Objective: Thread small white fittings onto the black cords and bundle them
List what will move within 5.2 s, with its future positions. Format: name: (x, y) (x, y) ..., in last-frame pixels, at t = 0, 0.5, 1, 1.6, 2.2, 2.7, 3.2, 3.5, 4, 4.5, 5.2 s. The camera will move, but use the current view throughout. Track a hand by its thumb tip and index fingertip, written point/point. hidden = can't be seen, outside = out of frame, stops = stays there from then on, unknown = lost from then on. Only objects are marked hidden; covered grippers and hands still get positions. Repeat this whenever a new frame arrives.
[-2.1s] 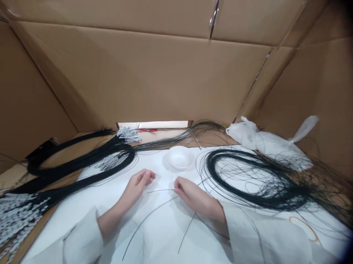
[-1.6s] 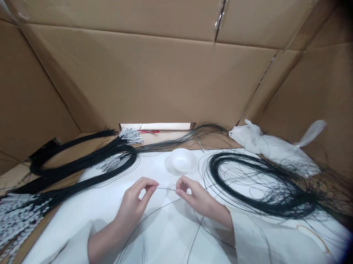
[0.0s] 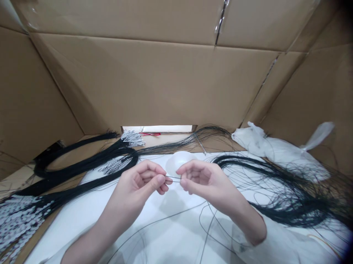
thin black cord strands: (174, 180) (171, 178) (171, 178) (172, 178) (162, 202) (163, 217) (164, 185) (189, 219) (198, 228) (190, 208) (182, 200)
left hand: (166, 176)/(164, 177) (163, 176)/(162, 179) (161, 174)/(162, 180) (159, 173)/(161, 181) (124, 250)/(123, 236) (118, 238)/(120, 247) (153, 193)/(155, 194) (156, 199)/(158, 199) (159, 202)/(159, 203) (169, 230)/(173, 222) (172, 197)/(170, 201)
right hand: (179, 181)/(177, 175) (184, 180)/(176, 181) (184, 180)/(180, 186) (183, 179)/(181, 187) (165, 194)/(164, 198) (165, 192)/(165, 194) (177, 196)/(177, 199) (204, 251)/(201, 253) (211, 252)/(211, 255) (194, 217)/(200, 215) (194, 203)/(194, 215)

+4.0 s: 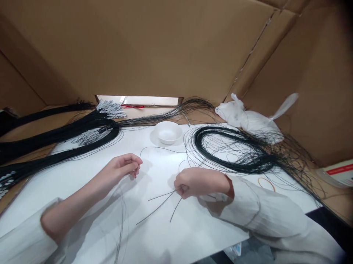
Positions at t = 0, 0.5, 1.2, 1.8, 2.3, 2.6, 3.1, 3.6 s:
thin black cord strands: (178, 180) (170, 163) (162, 155) (168, 155) (189, 174) (191, 176) (189, 175) (174, 165)
left hand: (141, 162)/(141, 164) (151, 182)/(154, 177) (151, 152)/(149, 157) (151, 158)/(150, 162) (165, 192)/(173, 181) (165, 192)/(173, 193) (165, 193)/(174, 195) (164, 171)/(167, 163)
right hand: (187, 196)/(187, 197) (173, 169)/(179, 168) (173, 157)/(173, 168) (179, 146)/(176, 158) (198, 142)/(199, 146) (201, 170)/(200, 167) (198, 162)/(197, 164) (172, 164)/(173, 161)

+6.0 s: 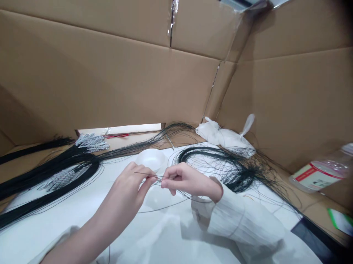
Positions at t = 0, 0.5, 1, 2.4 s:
thin black cord strands: (159, 177) (167, 175) (139, 147) (156, 167)
right hand: (161, 185)/(165, 190) (174, 168)/(174, 176) (190, 151)/(167, 149) (159, 168)/(157, 185)

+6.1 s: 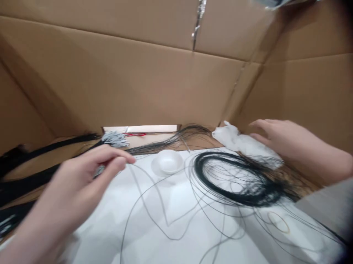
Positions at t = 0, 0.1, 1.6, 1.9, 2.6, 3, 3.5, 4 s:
thin black cord strands: (157, 191) (156, 183) (174, 143) (184, 169) (166, 194) stops
left hand: (128, 164)/(130, 161) (135, 163)/(139, 162) unknown
right hand: (233, 140)/(232, 136) (211, 152)/(208, 145) (253, 131)/(264, 147) (248, 155)/(259, 161) (166, 194)/(165, 196) (167, 198)/(167, 199) (166, 198)/(167, 201) (168, 196)/(168, 199)

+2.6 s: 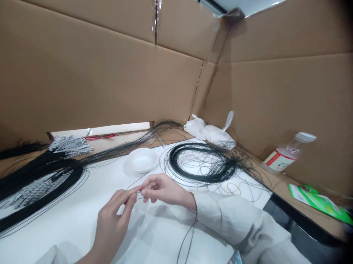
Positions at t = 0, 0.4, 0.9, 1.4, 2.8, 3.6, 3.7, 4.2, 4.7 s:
thin black cord strands: (141, 193) (142, 193) (140, 196) (142, 193) (142, 186) (139, 190) stops
left hand: (137, 198)/(140, 188) (138, 195)/(140, 191) (139, 193)/(141, 194) (140, 194)/(138, 200) (133, 188)/(131, 182) (132, 178)/(137, 178) (133, 178)/(138, 177) (132, 178)/(138, 179) (126, 177)/(131, 176)
right hand: (139, 193)/(140, 195) (143, 197)/(143, 198) (141, 197)/(143, 200) (144, 194)/(144, 197) (154, 173)/(152, 175) (153, 169)/(151, 172) (153, 169)/(151, 172) (154, 170)/(151, 172) (154, 173)/(151, 176)

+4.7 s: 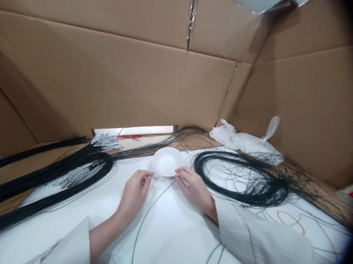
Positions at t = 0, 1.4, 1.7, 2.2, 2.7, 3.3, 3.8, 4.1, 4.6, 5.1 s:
left hand: (150, 177)/(154, 177) (168, 167)/(168, 164) (168, 174)/(166, 173) (158, 172)/(163, 176) (159, 172)/(165, 176) (160, 172)/(165, 177) (160, 176)/(164, 179) (163, 177)/(165, 180) (164, 167)/(166, 171) (150, 174)/(152, 178)
right hand: (179, 178)/(175, 181) (176, 180)/(173, 182) (177, 179)/(174, 182) (179, 179)/(176, 182) (179, 178)/(177, 182) (180, 178)/(177, 181) (179, 179)/(176, 182) (180, 180)/(176, 183) (179, 177)/(176, 179) (183, 170)/(179, 173)

